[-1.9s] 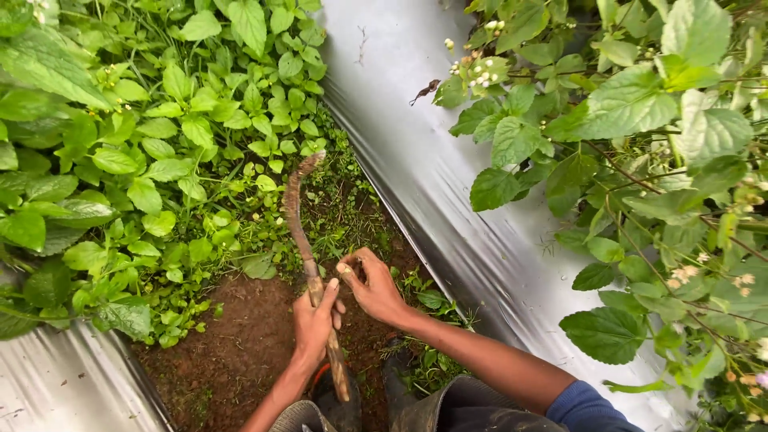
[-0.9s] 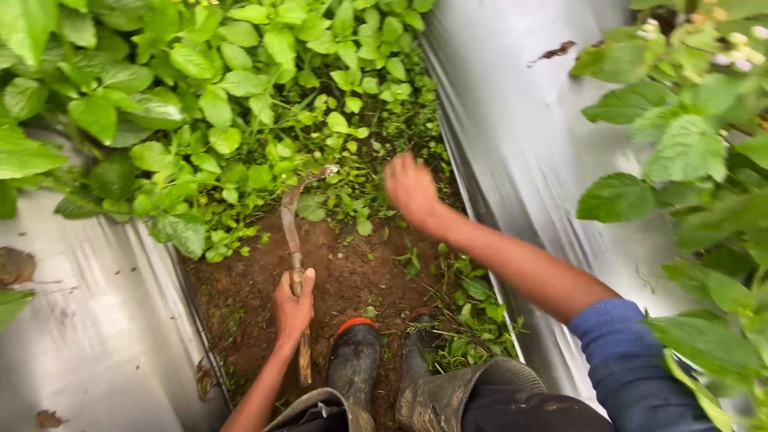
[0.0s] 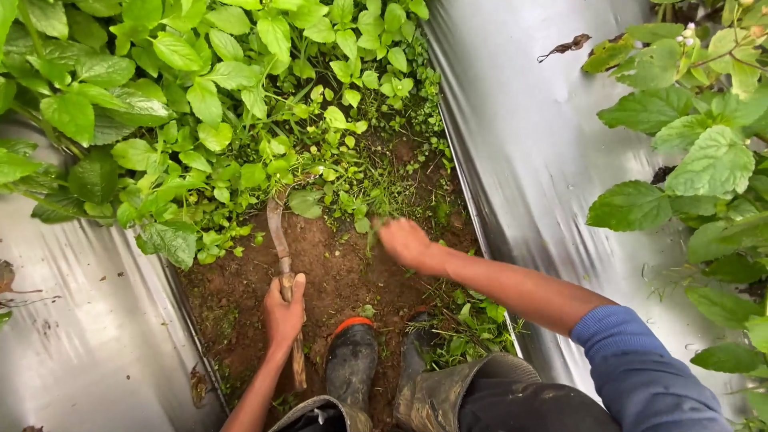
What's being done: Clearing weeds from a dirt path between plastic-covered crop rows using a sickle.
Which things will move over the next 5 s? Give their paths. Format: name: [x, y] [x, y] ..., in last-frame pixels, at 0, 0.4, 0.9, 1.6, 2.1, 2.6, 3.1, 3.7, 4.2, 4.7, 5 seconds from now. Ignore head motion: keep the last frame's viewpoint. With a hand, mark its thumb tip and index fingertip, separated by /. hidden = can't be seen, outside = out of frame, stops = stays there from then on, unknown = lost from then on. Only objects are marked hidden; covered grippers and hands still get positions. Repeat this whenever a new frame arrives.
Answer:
curved sickle with wooden handle: [284, 260] [270, 274] [288, 290] [301, 268] [303, 257] [303, 276] [312, 293] [295, 261] [302, 259] [322, 281] [325, 248]
left hand: [295, 278]/[296, 289] [283, 290]/[284, 301] [301, 312]/[296, 316] [310, 285]/[308, 294] [316, 273]/[304, 282] [319, 290]/[309, 299] [324, 310]/[310, 317] [310, 276]/[297, 282] [317, 273]/[309, 284] [332, 295]/[323, 304] [336, 264]/[327, 269]
right hand: [379, 245]/[391, 243] [359, 249]/[327, 240] [352, 217]/[337, 202] [353, 229]/[352, 218] [365, 233]/[360, 225] [386, 283]/[383, 278] [393, 281]/[385, 273] [392, 275]/[381, 263] stops

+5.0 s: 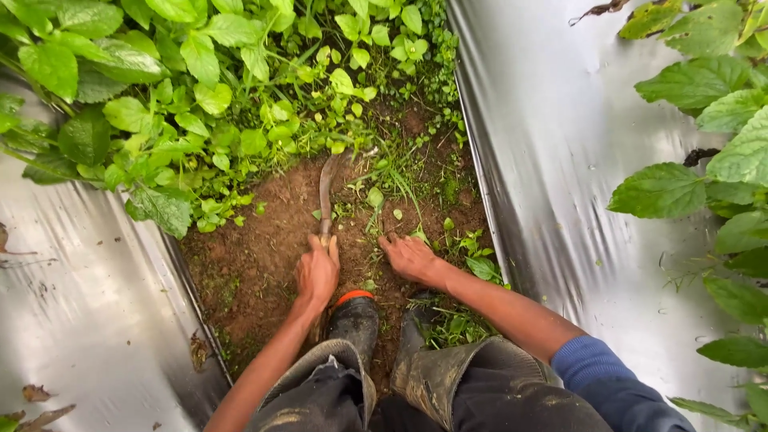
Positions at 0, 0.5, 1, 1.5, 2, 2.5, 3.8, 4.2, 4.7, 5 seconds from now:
curved sickle with wooden handle: [325, 224] [331, 241] [329, 251] [334, 226] [348, 212] [353, 228] [332, 226] [334, 224] [341, 260] [358, 232]
left hand: [336, 241]/[328, 246] [348, 258]/[332, 261] [333, 267]/[326, 276] [339, 243]/[331, 250] [360, 231]/[341, 229] [365, 246]/[349, 249] [342, 246]/[330, 257] [341, 238]/[333, 252] [347, 280]/[332, 284] [365, 251]/[350, 258]
right hand: [393, 253]/[380, 238] [392, 250]/[380, 237] [393, 250]/[382, 244] [394, 251]/[382, 245] [393, 253]/[380, 242] [393, 245]/[382, 234] [402, 229]/[394, 201] [413, 263]/[395, 240] [417, 262]/[396, 239] [409, 273]/[400, 246]

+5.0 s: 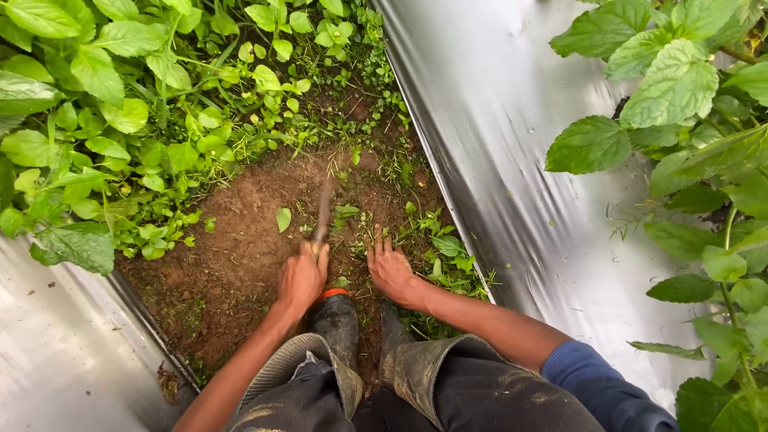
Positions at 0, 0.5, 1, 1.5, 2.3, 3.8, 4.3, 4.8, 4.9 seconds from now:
curved sickle with wooden handle: [319, 234] [319, 243] [301, 225] [293, 233] [274, 270] [290, 305] [245, 296] [252, 291] [256, 288]
left hand: [329, 252]/[315, 261] [319, 258]/[310, 268] [303, 239]/[300, 250] [303, 246]/[301, 257] [281, 281]/[275, 293] [301, 319]/[284, 329] [259, 311]/[258, 322] [271, 306]/[266, 320] [272, 304]/[269, 317]
right hand: [379, 266]/[366, 240] [371, 267]/[374, 245] [376, 266]/[372, 244] [381, 263]/[367, 246] [385, 250]/[365, 233] [333, 254]/[303, 240] [326, 271]/[313, 252] [330, 240]/[318, 233] [314, 255]/[289, 238]

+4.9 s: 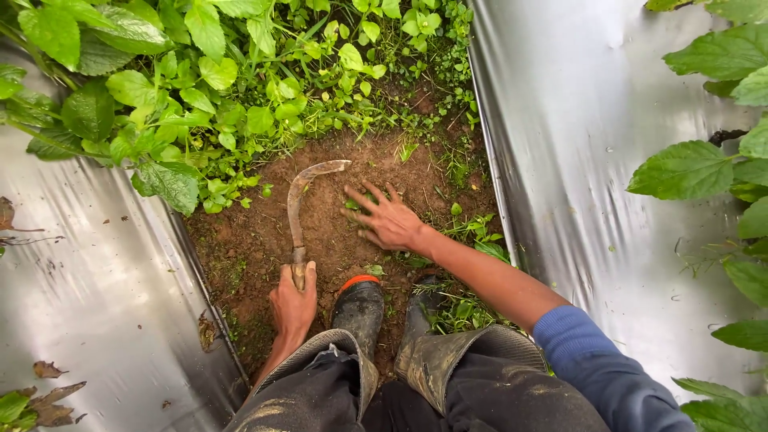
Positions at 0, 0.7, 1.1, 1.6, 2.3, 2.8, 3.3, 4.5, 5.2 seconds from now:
curved sickle with wooden handle: [299, 252] [328, 244] [322, 233] [369, 62] [421, 89] [467, 227] [478, 238] [483, 256] [466, 211]
left hand: [311, 270]/[306, 282] [337, 264]/[323, 272] [332, 254]/[318, 260] [374, 107]/[362, 118] [440, 103]/[438, 110] [481, 234]/[468, 243] [487, 241]/[482, 252] [495, 269]/[484, 277] [476, 220]/[487, 234]
right hand: [360, 230]/[339, 209] [440, 247]/[442, 239] [436, 254]/[434, 225] [439, 269]/[435, 243] [495, 184]/[530, 142] [499, 184]/[508, 126] [507, 181]/[510, 138] stops

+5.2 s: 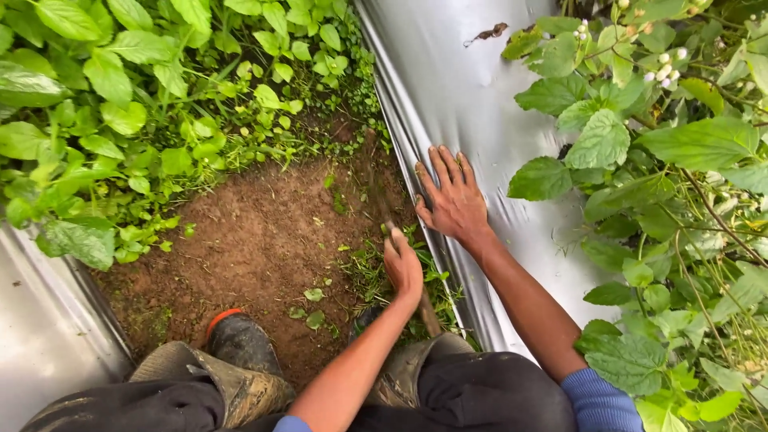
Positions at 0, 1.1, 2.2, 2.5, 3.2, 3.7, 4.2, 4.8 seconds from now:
curved sickle with wooden handle: [388, 226] [398, 261] [381, 203] [376, 208] [398, 248] [382, 207] [367, 185] [383, 213]
left hand: [396, 233]/[408, 244] [405, 259]/[415, 276] [383, 199]/[398, 220] [380, 215]/[395, 234] [413, 260]/[411, 265] [388, 207]/[391, 216] [370, 182]/[386, 200] [386, 213]/[402, 227]

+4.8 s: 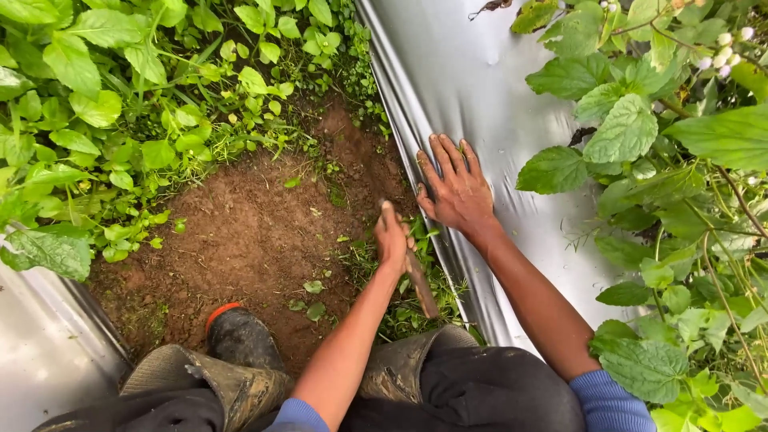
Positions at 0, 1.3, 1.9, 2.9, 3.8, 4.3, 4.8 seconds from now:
curved sickle with wooden handle: [384, 205] [376, 207] [256, 29] [286, 221] [252, 214] [82, 239] [33, 338]
left hand: [387, 205]/[403, 220] [369, 198]/[390, 216] [290, 56]/[285, 79] [296, 240]/[275, 236] [261, 229]/[254, 231] [103, 245]/[117, 253] [86, 352]/[88, 388]
right hand: [423, 186]/[417, 153] [423, 186]/[416, 157] [312, 179]/[309, 148] [378, 251]/[378, 232] [381, 250]/[386, 253] [282, 226]/[287, 219] [131, 225]/[79, 228]

